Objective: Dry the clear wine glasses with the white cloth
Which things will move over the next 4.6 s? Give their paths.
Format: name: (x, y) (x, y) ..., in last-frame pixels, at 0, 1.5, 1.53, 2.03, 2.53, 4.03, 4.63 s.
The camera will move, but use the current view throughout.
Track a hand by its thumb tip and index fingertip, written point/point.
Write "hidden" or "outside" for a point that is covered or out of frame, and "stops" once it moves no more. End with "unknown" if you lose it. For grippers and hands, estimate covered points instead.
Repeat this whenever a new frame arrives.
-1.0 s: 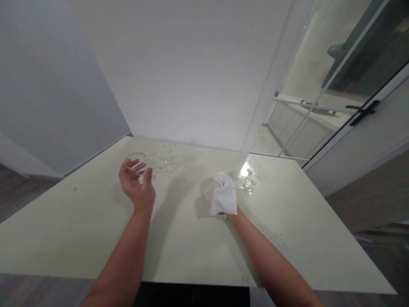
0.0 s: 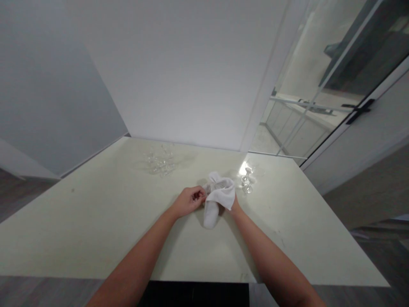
white cloth: hidden (212, 202) (212, 202) (212, 203) (210, 205) (214, 207) (216, 213)
clear wine glass: (212, 189) (208, 189) (209, 189) (207, 188) (209, 187) (203, 192) (203, 202)
left hand: (205, 196)/(204, 198) (203, 193)/(198, 187) (203, 195)/(199, 188) (205, 191)/(198, 185) (205, 191)/(196, 190) (202, 194)/(199, 184) (213, 204)/(207, 196)

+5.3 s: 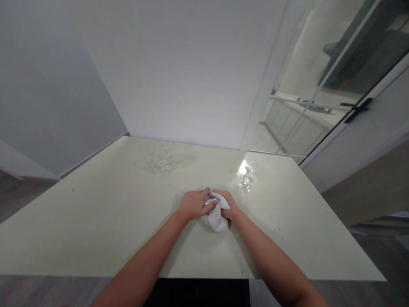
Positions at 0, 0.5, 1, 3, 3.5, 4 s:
white cloth: (218, 213) (216, 212) hidden (213, 211) (219, 192) (222, 186)
clear wine glass: (204, 202) (206, 201) (205, 196) (202, 196) (203, 187) (218, 202)
left hand: (215, 202)/(208, 196) (215, 201)/(208, 195) (207, 192)/(204, 187) (209, 191)/(207, 181) (209, 194)/(200, 176) (220, 210)/(220, 192)

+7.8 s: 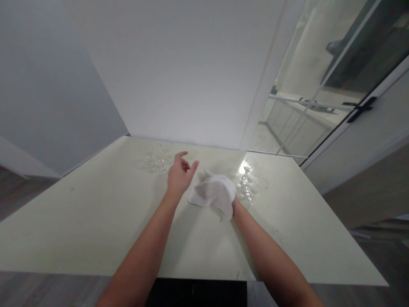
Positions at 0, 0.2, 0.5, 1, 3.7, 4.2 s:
white cloth: hidden (214, 193) (214, 193) (224, 198) hidden (220, 195)
clear wine glass: (160, 164) (161, 166) (164, 169) (206, 200) (212, 191) (212, 193)
left hand: (198, 165)/(188, 155) (174, 160)/(161, 153) (172, 161)/(165, 165) (212, 188)/(205, 189) (204, 184)/(203, 189) (203, 183)/(203, 188)

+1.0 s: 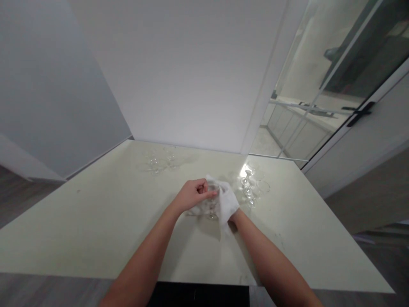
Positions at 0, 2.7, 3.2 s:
clear wine glass: (209, 203) (214, 194) (214, 196)
left hand: (215, 191)/(207, 192) (206, 187)/(205, 192) (205, 186)/(205, 190)

